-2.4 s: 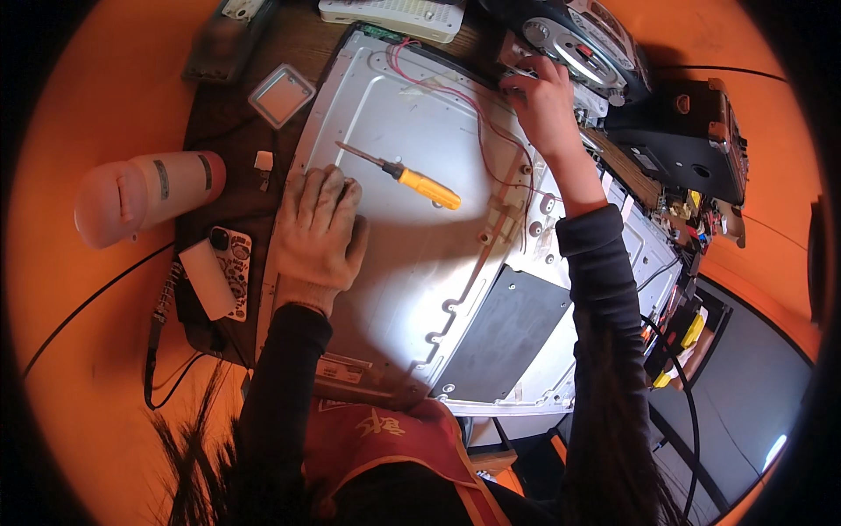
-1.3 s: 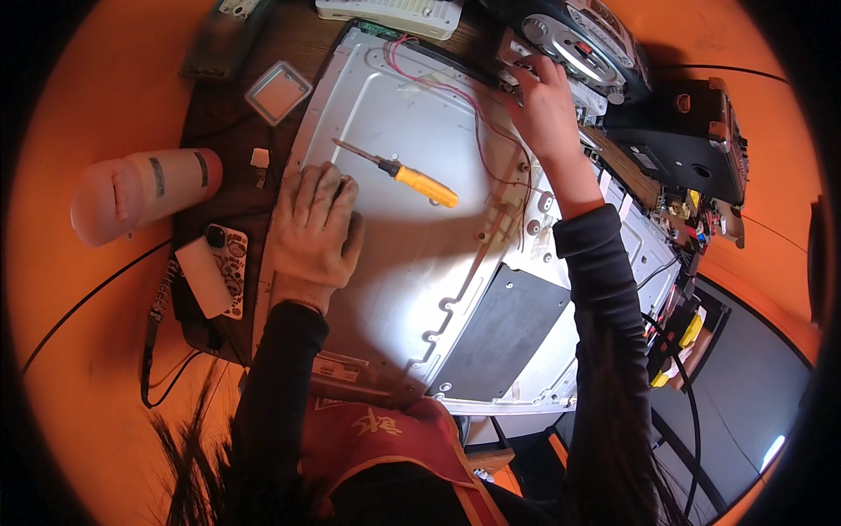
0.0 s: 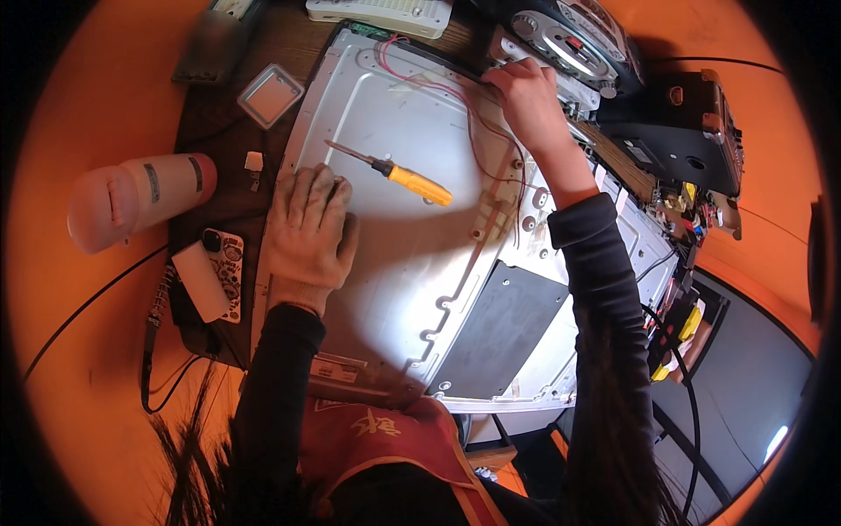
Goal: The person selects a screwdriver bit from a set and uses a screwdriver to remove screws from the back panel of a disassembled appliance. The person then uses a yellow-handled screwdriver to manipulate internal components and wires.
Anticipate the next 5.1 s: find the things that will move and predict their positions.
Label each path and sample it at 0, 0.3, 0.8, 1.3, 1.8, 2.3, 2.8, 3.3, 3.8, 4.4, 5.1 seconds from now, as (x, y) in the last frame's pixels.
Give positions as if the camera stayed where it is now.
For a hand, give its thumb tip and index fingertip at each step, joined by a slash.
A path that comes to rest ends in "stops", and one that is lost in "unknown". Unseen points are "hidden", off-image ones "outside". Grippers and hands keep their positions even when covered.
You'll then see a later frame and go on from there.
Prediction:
right hand: (497, 92)/(485, 79) (502, 91)/(494, 75) (502, 92)/(500, 73) (495, 92)/(497, 76) (504, 89)/(501, 74) (499, 90)/(498, 71) (500, 91)/(499, 72) (516, 85)/(517, 65) (494, 72)/(496, 78) (503, 74)/(506, 74) (460, 56)/(459, 52)

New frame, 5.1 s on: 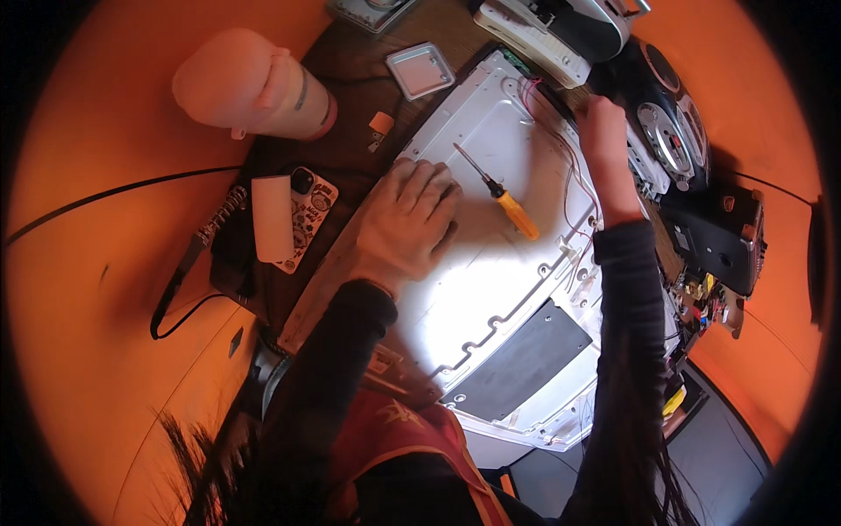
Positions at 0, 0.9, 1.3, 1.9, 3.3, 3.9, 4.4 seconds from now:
long metal bracket with attached wire: (624, 163) (624, 163) (624, 163) (644, 202) (611, 214) (642, 279) (656, 282)
left hand: (452, 222)/(455, 191) (446, 232)/(450, 196) (441, 224)/(448, 191) (439, 217)/(449, 187) (428, 213)/(445, 183) (422, 212)/(440, 182) (429, 211)/(443, 183)
right hand: (575, 111)/(573, 107) (413, 80)/(416, 74) (567, 162)/(587, 144) (577, 150)/(585, 147) (609, 216)/(613, 195) (637, 271)/(647, 261) (638, 288)/(634, 259)

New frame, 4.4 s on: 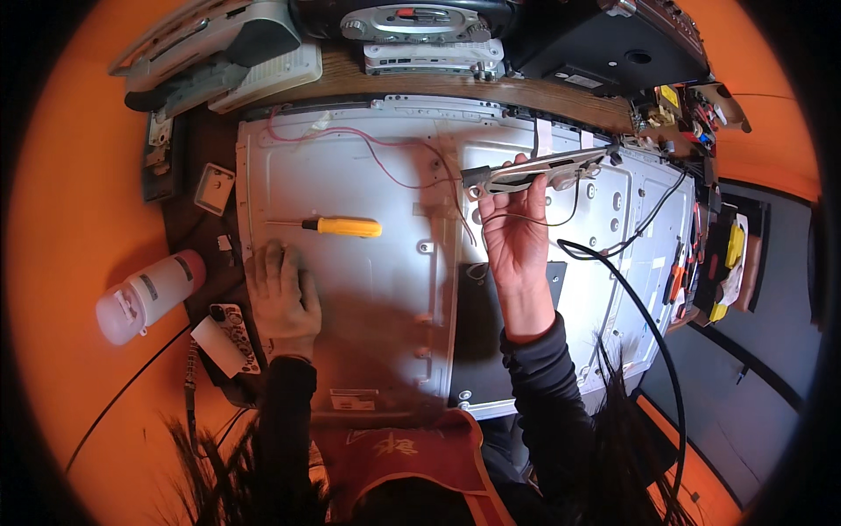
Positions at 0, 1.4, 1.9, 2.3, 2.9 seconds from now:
long metal bracket with attached wire: (539, 168) outside outside stops
right hand: (549, 183)/(521, 155) outside (500, 67)/(505, 40) (478, 141)/(490, 114) (502, 263)/(497, 249)

